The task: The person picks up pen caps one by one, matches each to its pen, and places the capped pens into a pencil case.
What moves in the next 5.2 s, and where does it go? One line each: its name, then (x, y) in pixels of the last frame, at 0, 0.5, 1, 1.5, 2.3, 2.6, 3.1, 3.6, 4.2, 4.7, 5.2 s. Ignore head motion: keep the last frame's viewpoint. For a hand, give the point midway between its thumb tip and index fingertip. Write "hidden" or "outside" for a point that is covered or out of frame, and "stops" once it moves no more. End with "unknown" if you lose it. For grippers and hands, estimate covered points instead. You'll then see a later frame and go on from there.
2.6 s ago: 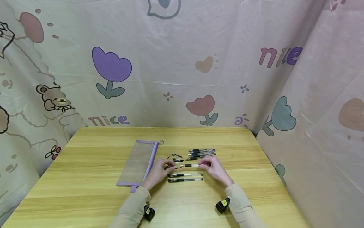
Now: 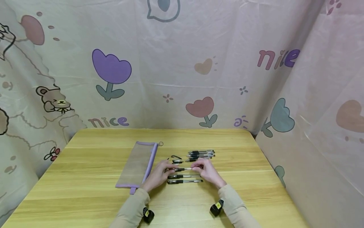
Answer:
right hand: (188, 171) (188, 170) (192, 168) (194, 170) (196, 173) (195, 173) (195, 174) (195, 174) (200, 161) stops

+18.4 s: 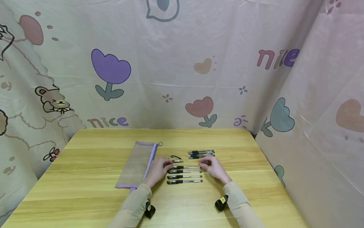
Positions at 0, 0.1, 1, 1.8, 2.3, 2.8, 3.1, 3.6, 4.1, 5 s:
left hand: (168, 167) (168, 166) (167, 165) (165, 166) (162, 165) (162, 168) (162, 170) (162, 171) (161, 171) (162, 161)
right hand: (196, 165) (197, 164) (201, 157) (200, 158) (200, 160) stops

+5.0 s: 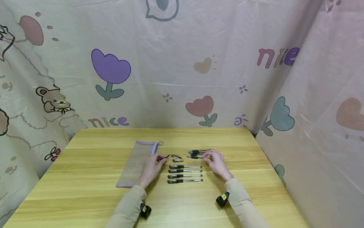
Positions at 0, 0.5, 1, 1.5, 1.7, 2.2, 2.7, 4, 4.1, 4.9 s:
clear gel pen with black grip: (202, 158) (199, 158) (196, 159) (194, 159) (194, 160) (192, 160) (190, 161) stops
clear pen cap with black clip: (166, 158) (170, 160) (174, 160) stops
left hand: (162, 161) (167, 162) (170, 163) (172, 163) stops
right hand: (199, 160) (197, 161) (194, 161) (192, 161) (191, 161) (190, 162) (188, 162) stops

